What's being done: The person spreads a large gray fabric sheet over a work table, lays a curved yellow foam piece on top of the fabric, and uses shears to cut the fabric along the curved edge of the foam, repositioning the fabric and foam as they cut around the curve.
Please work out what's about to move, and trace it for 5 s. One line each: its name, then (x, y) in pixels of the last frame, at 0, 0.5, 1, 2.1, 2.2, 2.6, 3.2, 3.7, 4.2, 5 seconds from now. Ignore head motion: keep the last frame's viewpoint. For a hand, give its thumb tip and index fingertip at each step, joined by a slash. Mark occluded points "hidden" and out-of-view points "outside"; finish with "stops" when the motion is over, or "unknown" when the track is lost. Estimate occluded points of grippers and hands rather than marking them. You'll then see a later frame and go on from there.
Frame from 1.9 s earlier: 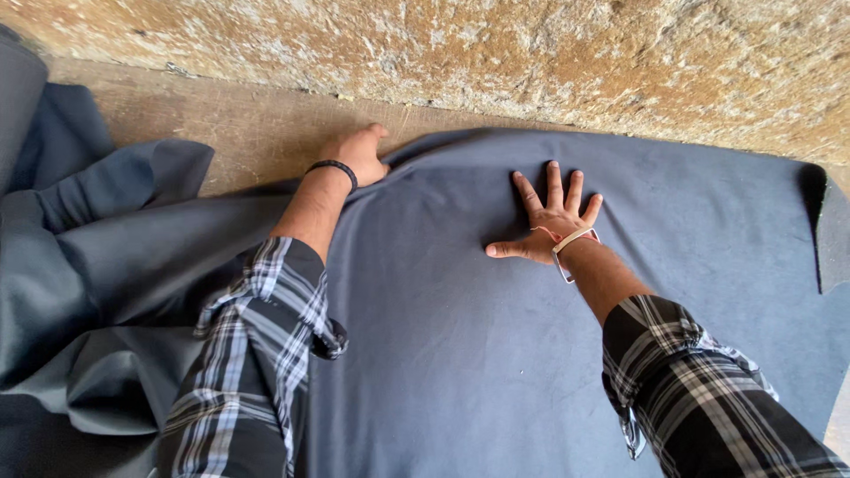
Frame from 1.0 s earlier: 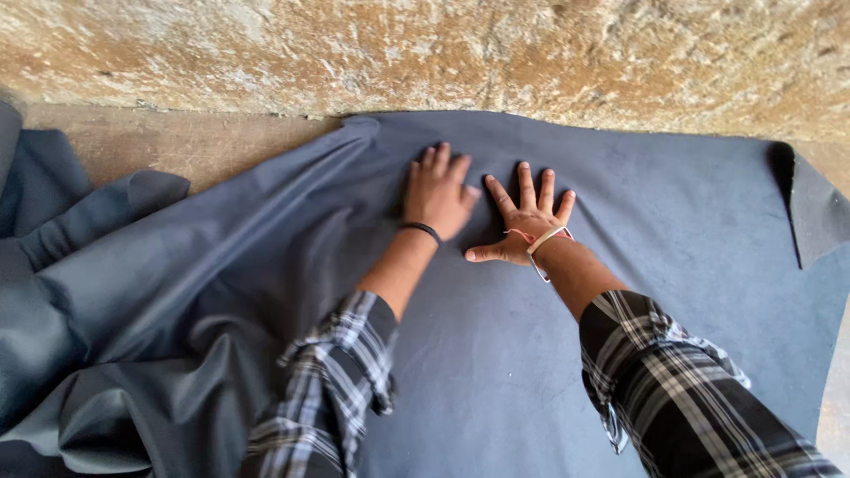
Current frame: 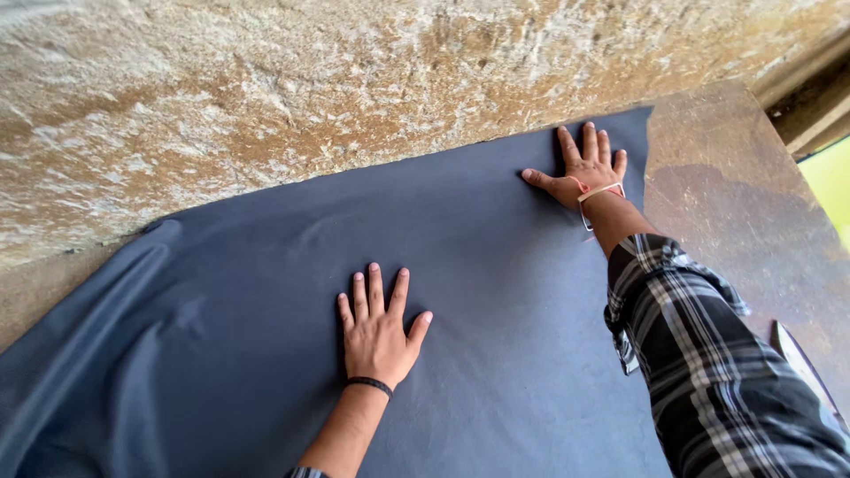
large gray fabric sheet: (385, 352) (354, 384) (337, 445) outside outside outside outside outside outside outside
left hand: (418, 309)/(391, 268) (441, 418)/(418, 369) outside outside outside outside outside outside outside outside
right hand: (525, 175)/(563, 128) (531, 378)/(551, 329) outside outside outside outside outside outside outside outside

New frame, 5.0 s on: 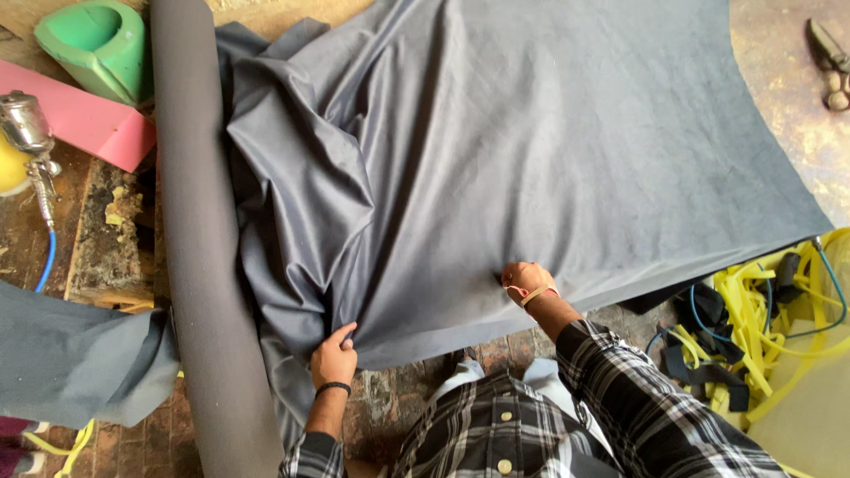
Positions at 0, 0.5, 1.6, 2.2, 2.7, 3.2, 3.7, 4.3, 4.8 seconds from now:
large gray fabric sheet: (485, 153) (487, 174) (492, 149) (476, 140) (493, 106) (507, 119) (517, 121) (516, 123) (507, 117)
left hand: (349, 340)/(352, 322) (404, 307)/(397, 298) (556, 284)/(525, 238) (583, 189)/(564, 157) (588, 80)/(576, 51) (587, 3)/outside outside outside (581, 27)/outside
right hand: (508, 277)/(507, 278) (571, 322)/(572, 317) (798, 257)/(789, 263) (711, 235)/(711, 221) (605, 105)/(622, 71) outside outside outside (626, 63)/(636, 35)

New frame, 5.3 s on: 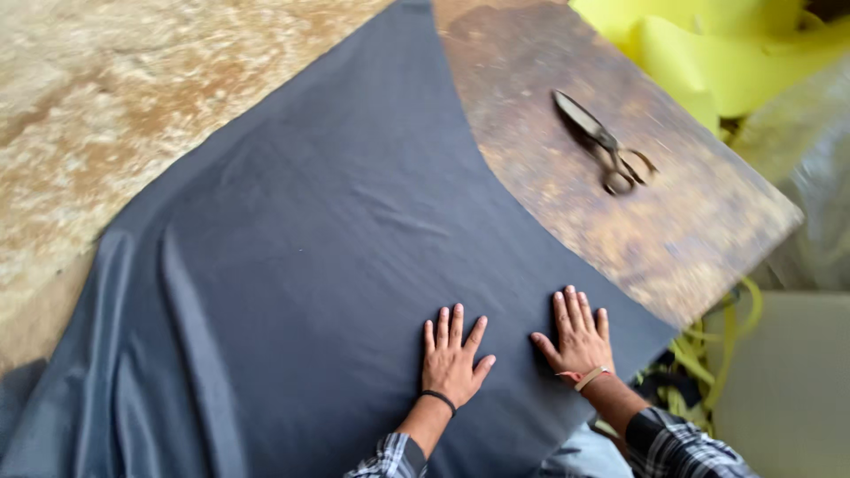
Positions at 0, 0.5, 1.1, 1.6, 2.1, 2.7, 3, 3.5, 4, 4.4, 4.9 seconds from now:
large gray fabric sheet: (299, 312) (360, 269) (447, 283) (264, 339) stops
curved yellow foam piece with wood backing: outside outside outside outside outside outside outside outside (469, 422) (462, 272) (449, 244)
left hand: (489, 352)/(478, 310) (530, 360)/(529, 317) (651, 412)/(643, 381) (765, 409)/(754, 395) (849, 477)/(838, 461) outside outside/(700, 462) outside (387, 446)/(393, 410) (496, 364)/(482, 351) (474, 310)/(445, 296)
right hand: (534, 334)/(559, 291) (634, 455)/(642, 439) outside outside outside outside outside outside outside/(575, 448) (516, 332)/(533, 311) (499, 290)/(513, 256)

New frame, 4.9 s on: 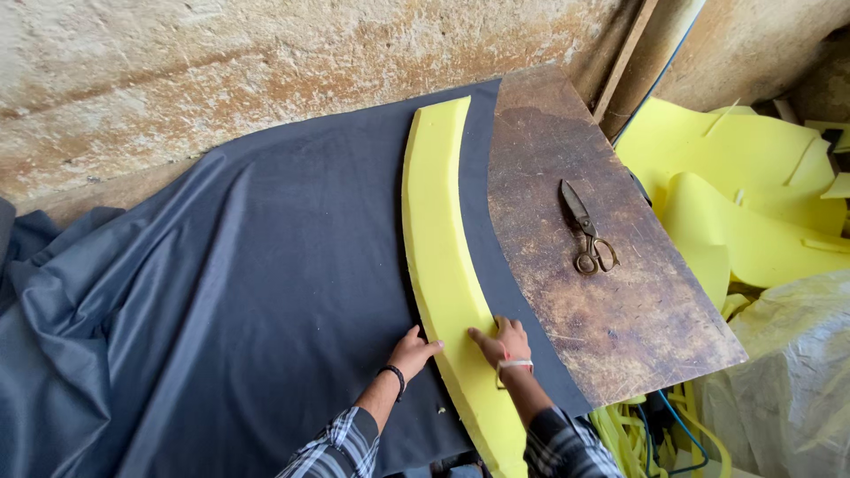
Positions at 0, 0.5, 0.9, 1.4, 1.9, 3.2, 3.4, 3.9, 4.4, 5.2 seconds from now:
large gray fabric sheet: (272, 319) (272, 319) (272, 319) (272, 319) (272, 319) (343, 414) (364, 432) (376, 474) (346, 460) (347, 441)
curved yellow foam piece with wood backing: (449, 285) (445, 278) (442, 275) (447, 285) (472, 313) (508, 445) stops
left hand: (442, 343)/(425, 324) (443, 337)/(438, 325) (440, 337)/(439, 320) (439, 347)/(436, 327) (447, 378)/(433, 365) outside outside outside outside outside
right hand: (468, 332)/(494, 314) (481, 345)/(505, 330) (482, 344)/(504, 329) (492, 381)/(517, 365) (521, 405)/(523, 392) (549, 424)/(551, 418) (572, 477)/(562, 469) outside outside (574, 453)/(575, 472)

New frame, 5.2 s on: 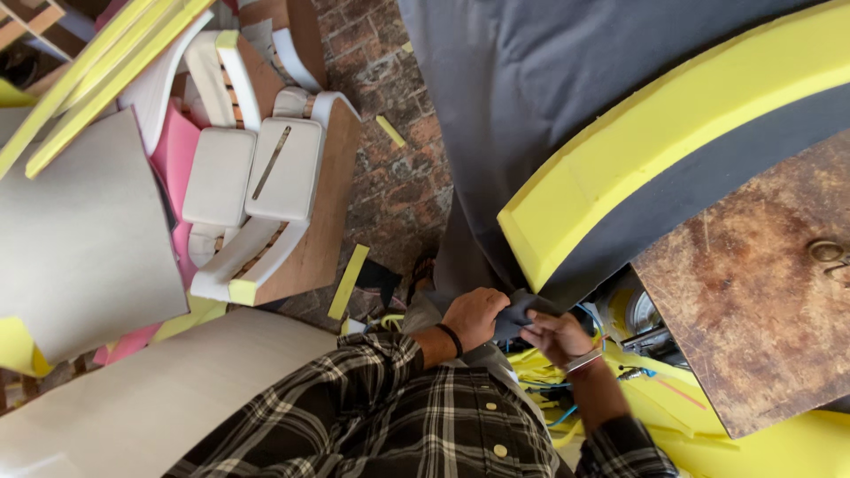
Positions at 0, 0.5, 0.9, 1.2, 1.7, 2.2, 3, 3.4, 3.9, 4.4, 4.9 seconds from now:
large gray fabric sheet: (531, 73) (525, 87) (511, 107) (507, 124) (495, 131) (487, 144) (489, 152) (495, 137) (497, 112) (494, 67) (509, 28)
large metal shears: (833, 258) (833, 258) outside outside (792, 312) (612, 391) (537, 356) (523, 333) (492, 301) (464, 260) (469, 227)
left hand: (495, 315)/(502, 306) (493, 343)/(495, 343) (500, 346)/(501, 344) (503, 356)/(503, 348) (514, 367)/(498, 357) (513, 370)/(497, 367) (503, 369)/(494, 364) (494, 369)/(485, 365) (455, 370)/(452, 363) (395, 341)/(396, 337) (348, 284)/(355, 281)
right hand: (556, 310)/(538, 312) (756, 275)/(806, 269) (831, 256)/outside (818, 277)/outside (736, 336)/(744, 331) (600, 440)/(607, 448) (528, 406)/(544, 401) (505, 367)/(524, 381) (476, 329)/(490, 341) (442, 282)/(444, 295) (445, 241)/(443, 257)

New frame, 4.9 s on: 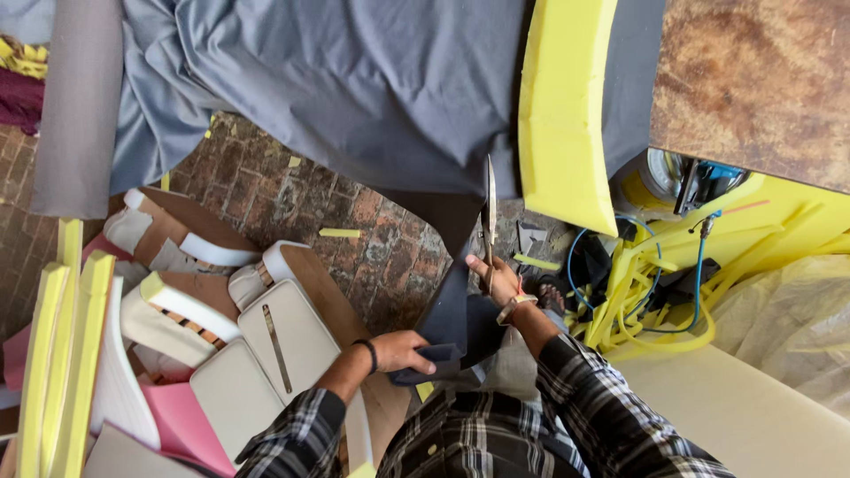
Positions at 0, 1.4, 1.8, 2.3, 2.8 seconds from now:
large gray fabric sheet: (365, 66) (388, 5) outside outside outside
large metal shears: (489, 223) (485, 221) (487, 194) (490, 133) (497, 139)
left hand: (431, 369)/(430, 361) (467, 208)/(462, 208) (447, 210)/(446, 210) (442, 204)/(441, 209) (485, 19)/outside
right hand: (470, 258)/(478, 273) (462, 246)/(470, 266) (464, 214)/(471, 233) (465, 160)/(470, 181) (472, 149)/(477, 177)

